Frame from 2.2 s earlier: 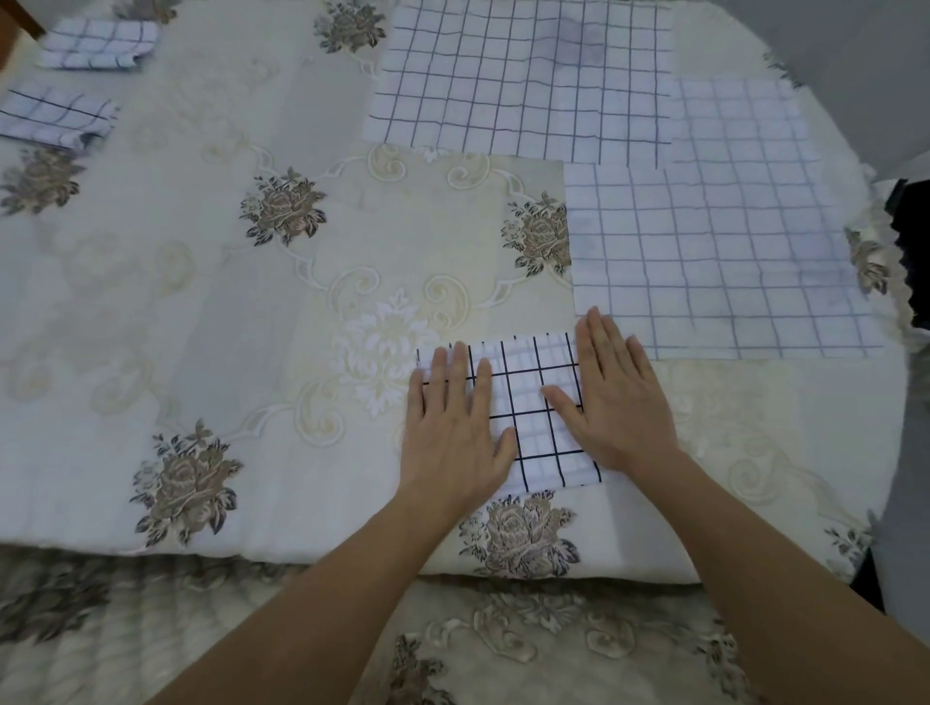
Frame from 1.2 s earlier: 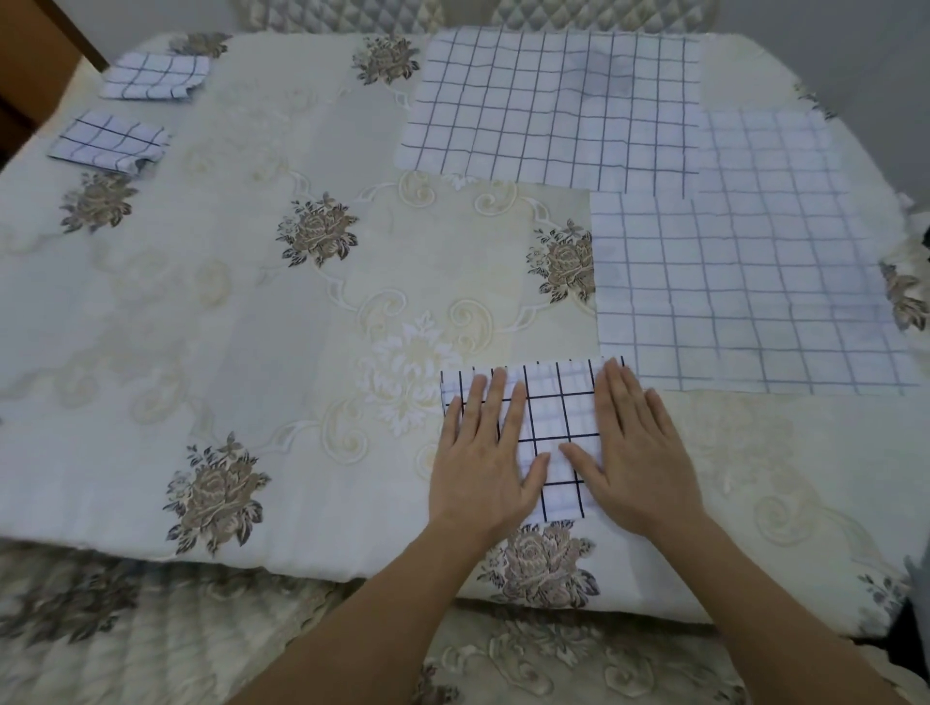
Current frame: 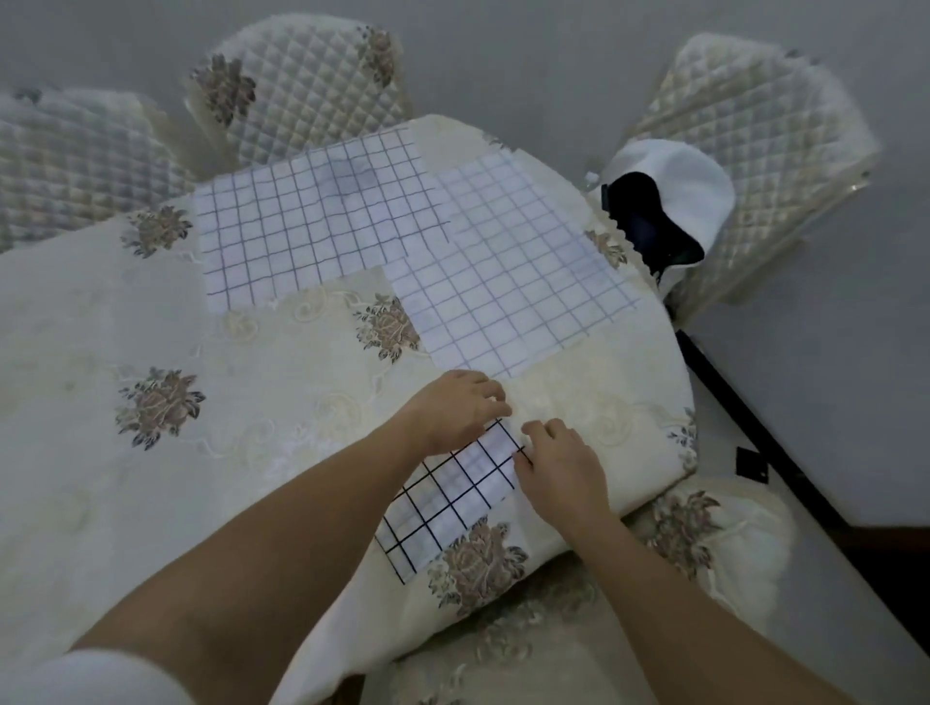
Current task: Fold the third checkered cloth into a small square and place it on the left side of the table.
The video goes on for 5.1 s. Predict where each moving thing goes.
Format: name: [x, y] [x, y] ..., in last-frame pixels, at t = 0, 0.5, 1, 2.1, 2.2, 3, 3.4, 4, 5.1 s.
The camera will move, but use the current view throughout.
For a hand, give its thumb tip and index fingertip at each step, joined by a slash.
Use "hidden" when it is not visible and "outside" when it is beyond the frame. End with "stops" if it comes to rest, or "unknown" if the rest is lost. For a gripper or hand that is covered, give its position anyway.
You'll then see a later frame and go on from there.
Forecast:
white checkered cloth: [436, 487] [440, 482] [484, 450] [442, 461] [440, 461] [445, 471] [445, 467] [434, 478] [451, 464]
left hand: [488, 424]/[510, 406] [491, 430]/[503, 417] [515, 389]/[524, 370] [462, 510]/[465, 470] [435, 528]/[436, 480] [419, 542]/[425, 498] [407, 514]/[408, 484] [434, 492]/[420, 471] [477, 502]/[405, 455]
right hand: [524, 457]/[529, 444] [504, 441]/[520, 435] [551, 405]/[554, 409] [469, 461]/[465, 449] [469, 468]/[465, 456] [448, 519]/[452, 492] [451, 521]/[449, 489] [424, 459]/[422, 424] [435, 473]/[429, 407]

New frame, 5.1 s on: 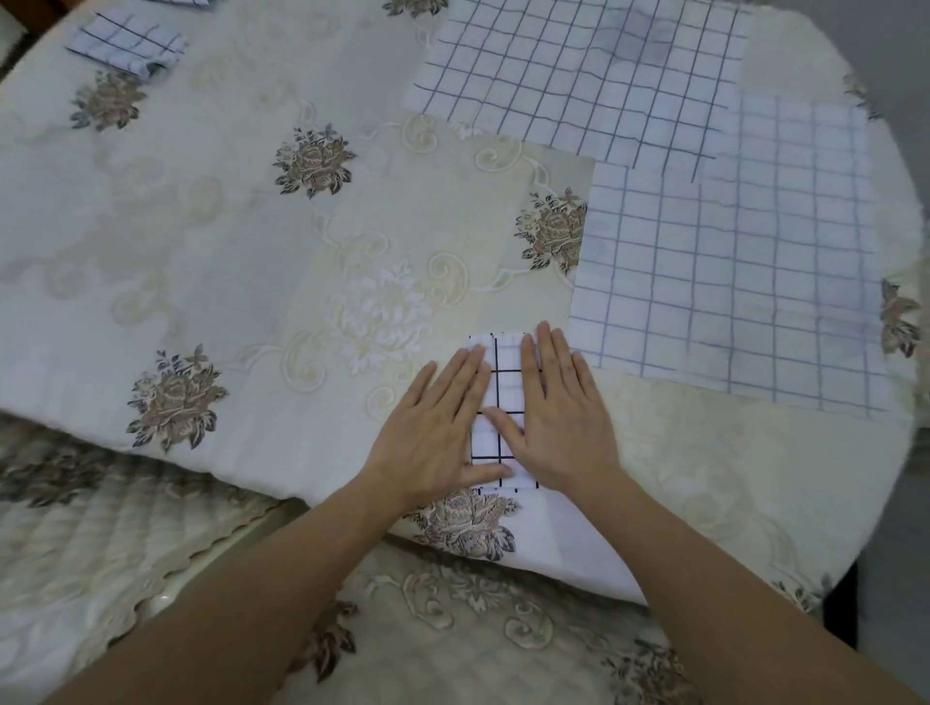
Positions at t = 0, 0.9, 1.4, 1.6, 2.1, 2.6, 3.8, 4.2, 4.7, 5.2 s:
white checkered cloth: [509, 411] [509, 411] [509, 411] [509, 411] [509, 411] [509, 411] [509, 411] [518, 410] [520, 405] [503, 432]
left hand: [511, 464]/[479, 364] [516, 414]/[487, 346] [515, 398]/[501, 340] [502, 393]/[488, 337] [506, 397]/[489, 336] [503, 394]/[487, 337] [479, 449]/[471, 393] [476, 450]/[471, 390] [446, 393]/[442, 377] [437, 372]/[461, 408]
right hand: [493, 404]/[536, 339] [512, 435]/[557, 369] [515, 434]/[559, 369] [517, 432]/[557, 369] [479, 388]/[521, 332] [522, 409]/[567, 355] [561, 393]/[580, 399] [545, 405]/[575, 415] [551, 393]/[540, 392] [549, 409]/[531, 402]

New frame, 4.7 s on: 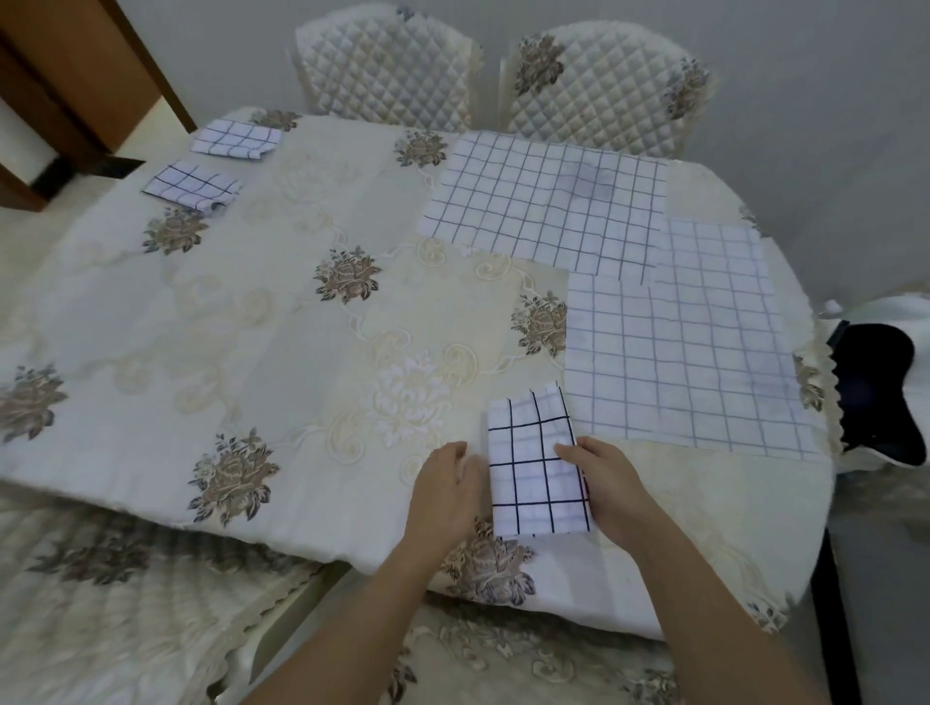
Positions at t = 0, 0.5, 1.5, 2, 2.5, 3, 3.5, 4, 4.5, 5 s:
white checkered cloth: [535, 462] [533, 478] [439, 691] outside outside outside outside outside outside outside
left hand: [472, 458]/[465, 445] [477, 439]/[493, 466] [342, 635]/[369, 683] outside outside outside outside outside outside outside
right hand: [555, 453]/[546, 453] [560, 462]/[546, 458] [468, 555]/[506, 611] outside outside outside outside outside outside outside

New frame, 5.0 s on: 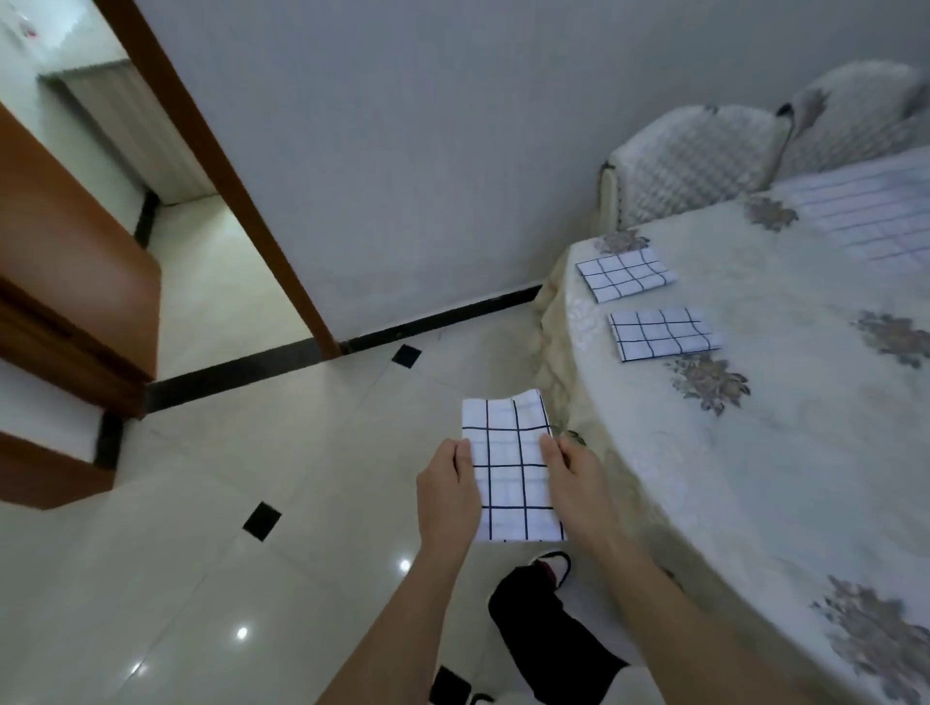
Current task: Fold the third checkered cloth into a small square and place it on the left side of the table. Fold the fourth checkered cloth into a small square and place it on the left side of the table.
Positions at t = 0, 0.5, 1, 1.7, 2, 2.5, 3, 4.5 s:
white checkered cloth: [511, 468] [648, 369] [732, 415] [736, 408] [754, 407] stops
left hand: [462, 444]/[471, 472] [617, 330]/[616, 354] [716, 370]/[699, 390] [721, 368]/[709, 375] [731, 359]/[730, 364] [838, 278]/[862, 258] outside [460, 81]/[464, 76]
right hand: [545, 437]/[552, 476] [687, 358]/[689, 386] [782, 425]/[770, 447] [780, 423]/[763, 433] [785, 429]/[778, 439] [917, 310]/outside outside [501, 94]/[516, 83]

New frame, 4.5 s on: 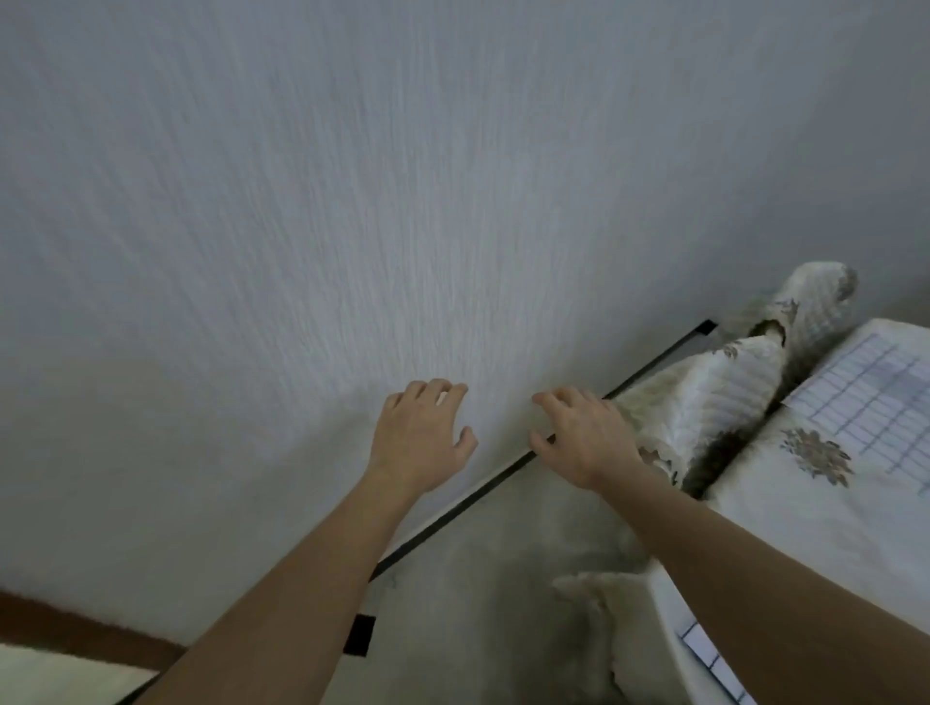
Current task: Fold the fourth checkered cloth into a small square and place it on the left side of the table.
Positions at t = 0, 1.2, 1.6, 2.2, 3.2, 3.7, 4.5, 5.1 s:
white checkered cloth with a stain: [876, 400] [876, 400] [876, 400] [876, 400] [876, 400] [876, 400] [876, 400] [913, 364]
left hand: [467, 429]/[456, 397] [709, 251]/[714, 243] [735, 245]/[743, 235] [856, 242]/[870, 236] [874, 342]/[912, 365] [852, 347]/[888, 368] [874, 339]/[879, 357] [874, 312]/[869, 332]
right hand: [530, 429]/[537, 395] [758, 276]/[774, 272] [782, 261]/[799, 258] [867, 266]/[880, 275] [865, 369]/[885, 392] [804, 383]/[861, 393] [827, 383]/[834, 394] [823, 370]/[831, 371]

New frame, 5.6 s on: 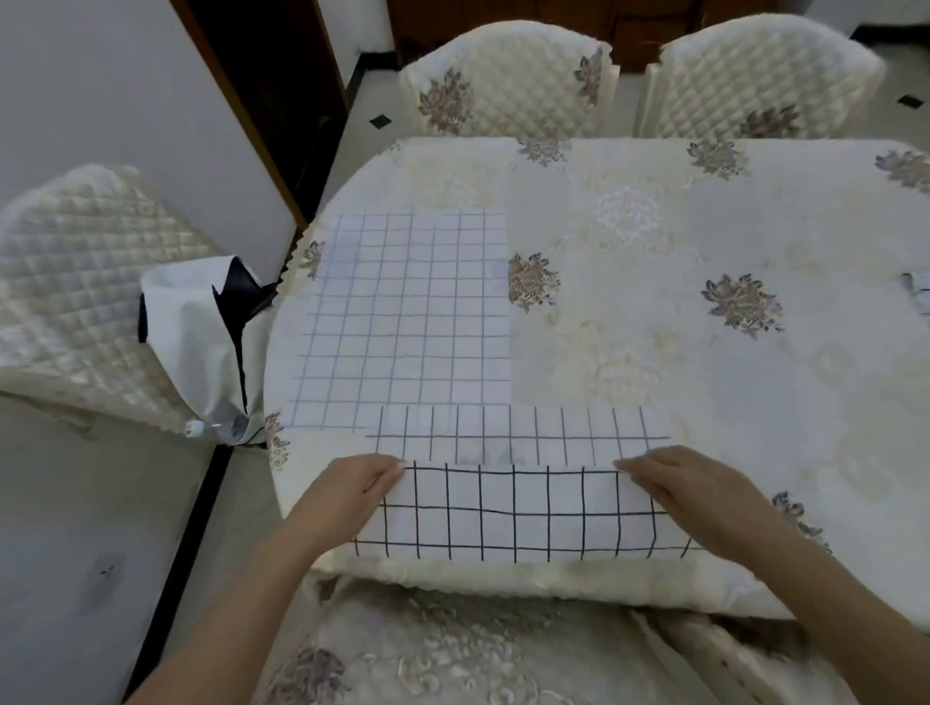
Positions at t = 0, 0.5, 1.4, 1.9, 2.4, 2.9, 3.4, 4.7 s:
white checkered cloth with a stain: [516, 487] [511, 474] [520, 460] stops
left hand: [407, 468]/[395, 485] [414, 410]/[416, 414] [493, 498]/[486, 453] [498, 484]/[491, 436] [476, 478]/[470, 429] [514, 459]/[503, 413] [425, 456]/[412, 414] [655, 467]/[674, 457]
right hand: [639, 476]/[613, 459] [608, 426]/[598, 408] [598, 417]/[610, 390] [562, 465]/[582, 423] [567, 462]/[585, 417] [526, 443]/[540, 406] [616, 451]/[635, 409] [706, 505]/[714, 498]

